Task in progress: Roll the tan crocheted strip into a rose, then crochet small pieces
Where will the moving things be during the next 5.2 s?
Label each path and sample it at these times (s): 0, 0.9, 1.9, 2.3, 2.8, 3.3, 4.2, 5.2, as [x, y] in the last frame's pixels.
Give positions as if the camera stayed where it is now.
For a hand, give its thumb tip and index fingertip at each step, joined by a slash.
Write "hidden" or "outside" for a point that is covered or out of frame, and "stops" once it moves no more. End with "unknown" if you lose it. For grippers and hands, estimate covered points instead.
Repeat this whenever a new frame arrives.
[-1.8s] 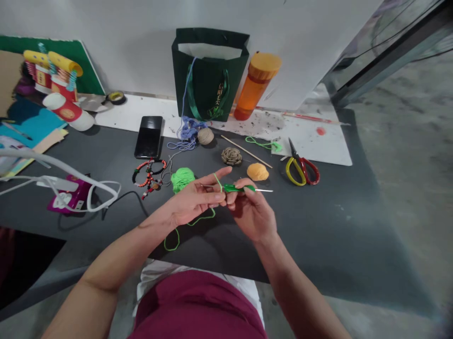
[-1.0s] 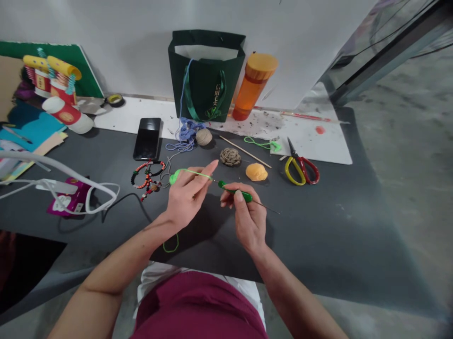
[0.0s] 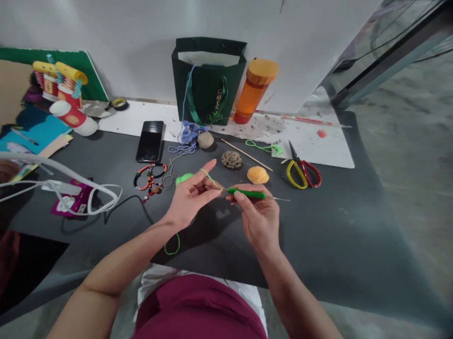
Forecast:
green-handled crochet hook: [246, 193] [240, 200] [235, 199] [236, 200] [236, 203] [254, 207] [273, 217] [285, 224]
left hand: [222, 192]/[217, 161] [222, 193]/[216, 165] [218, 188]/[209, 162] [219, 190]/[211, 163] [223, 191]/[216, 167] [227, 198]/[225, 178] [227, 205]/[232, 190] [226, 216]/[237, 204]
right hand: [234, 192]/[237, 191] [232, 195]/[232, 198] [224, 195]/[228, 190] [226, 196]/[229, 194] [227, 199]/[231, 194] [241, 202]/[244, 200] [260, 211]/[261, 213] [268, 218]/[270, 218]

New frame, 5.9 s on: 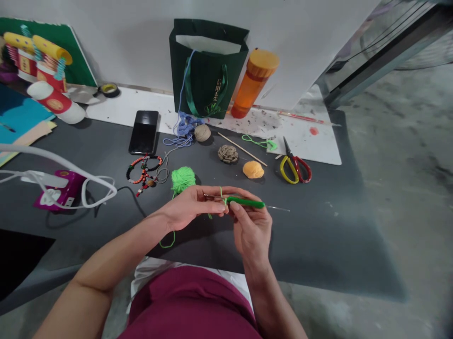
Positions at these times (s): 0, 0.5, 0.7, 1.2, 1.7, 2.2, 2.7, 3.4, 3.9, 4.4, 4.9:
green-handled crochet hook: [245, 202] [253, 207] [255, 218] [254, 240] [257, 232] [271, 224] [257, 233] [269, 226] [251, 224] [251, 231] [261, 220]
left hand: [229, 210]/[239, 193] [232, 202]/[236, 184] [231, 211]/[230, 180] [231, 227]/[204, 176] [229, 228]/[214, 189] [224, 231]/[221, 196] [225, 225]/[214, 187] [223, 226]/[217, 196] [223, 222]/[218, 195] [223, 223]/[213, 193] [225, 231]/[222, 203]
right hand: [229, 202]/[236, 196] [236, 203]/[239, 201] [235, 212]/[237, 211] [233, 231]/[233, 230] [238, 226]/[240, 225] [257, 223]/[252, 223] [236, 229]/[236, 227] [255, 223]/[250, 222] [235, 223]/[235, 220] [233, 227]/[234, 226] [252, 219]/[248, 220]

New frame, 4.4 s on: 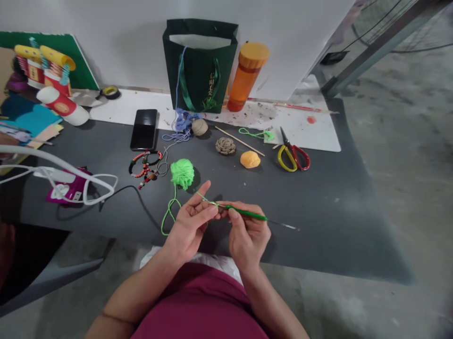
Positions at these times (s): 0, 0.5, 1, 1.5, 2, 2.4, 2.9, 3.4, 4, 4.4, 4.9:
green-handled crochet hook: [246, 213] [256, 203] [258, 205] [248, 204] [237, 227] [264, 212] [249, 206] stops
left hand: [219, 207]/[211, 182] [220, 213]/[219, 189] [217, 217]/[220, 194] [218, 211]/[220, 188] [221, 210]/[213, 184] [219, 209]/[214, 185] [219, 208]/[219, 186] [222, 215]/[215, 186] [224, 216]/[217, 185] [223, 215]/[214, 184] [219, 211]/[214, 184]
right hand: [229, 211]/[230, 209] [246, 202]/[243, 204] [249, 204]/[244, 206] [236, 205]/[234, 205] [222, 216]/[223, 215] [246, 210]/[246, 210] [236, 205]/[235, 206] stops

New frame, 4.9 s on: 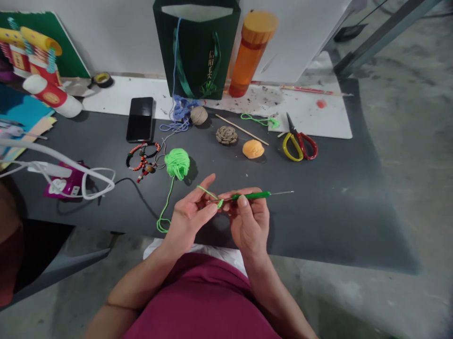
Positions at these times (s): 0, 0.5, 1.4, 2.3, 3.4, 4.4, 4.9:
green-handled crochet hook: [251, 196] [249, 200] [260, 198] [250, 202] [246, 202] [254, 195] [247, 206]
left hand: [219, 204]/[214, 176] [220, 203]/[212, 176] [218, 207]/[219, 185] [221, 206]/[219, 183] [221, 209]/[219, 184] [219, 209]/[220, 187] [218, 202]/[213, 181]
right hand: [240, 196]/[239, 197] [234, 200]/[235, 199] [250, 197]/[245, 199] [235, 203]/[233, 202] [234, 201]/[234, 202] [243, 196]/[239, 199] [230, 205]/[228, 204]

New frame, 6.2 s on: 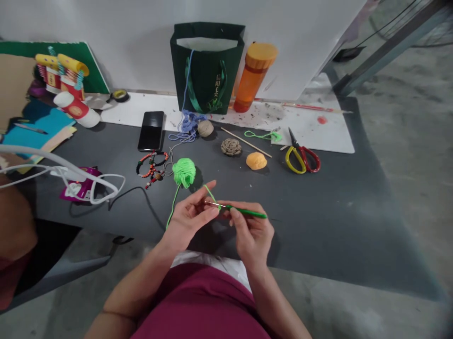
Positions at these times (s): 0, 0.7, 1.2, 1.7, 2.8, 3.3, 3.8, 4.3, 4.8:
green-handled crochet hook: [246, 212] [260, 195] [258, 197] [253, 195] [257, 196] [247, 194] [251, 214] [265, 197] [312, 209]
bright green yarn ball: [184, 172] [182, 164] [193, 32] [207, 44] hidden hidden hidden hidden hidden
orange yarn ball: [256, 161] [256, 161] [256, 161] [256, 161] [231, 186] [230, 194] [224, 194] [222, 191] [199, 198]
left hand: [220, 209]/[215, 184] [183, 175]/[190, 158] [191, 61]/[199, 12] [208, 51]/[209, 45] [237, 196]/[234, 176] [227, 204]/[230, 182] [228, 206]/[217, 187] [227, 200]/[214, 184] [203, 179]/[209, 182]
right hand: [233, 208]/[231, 207] [248, 189]/[245, 193] [246, 192]/[241, 195] [242, 191]/[239, 193] [239, 196]/[246, 181] [227, 205]/[233, 187] [229, 203]/[232, 195] [244, 192]/[245, 201] [292, 190]/[297, 198]

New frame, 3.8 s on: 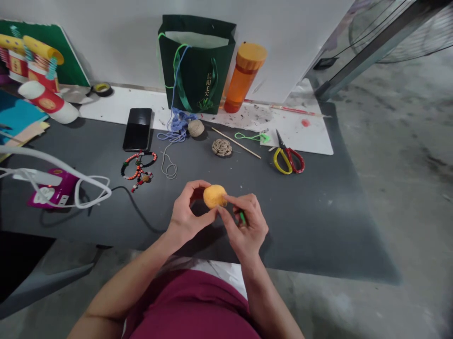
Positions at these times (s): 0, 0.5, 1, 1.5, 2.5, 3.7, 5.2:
green-handled crochet hook: [242, 217] [256, 200] [300, 210] [357, 228] [243, 232] [236, 226] [232, 220]
orange yarn ball: [215, 197] [213, 193] [190, 201] [192, 182] [184, 188] stops
left hand: [219, 209]/[209, 189] [218, 203]/[205, 186] [193, 181]/[200, 184] [200, 187]/[201, 172] [201, 218]/[208, 236] [204, 214]/[208, 185] [199, 218]/[200, 187]
right hand: [221, 206]/[223, 198] [236, 194]/[236, 204] [282, 192]/[285, 199] [333, 202]/[337, 212] [224, 225]/[223, 229] [218, 219]/[218, 224] [214, 216]/[213, 218]

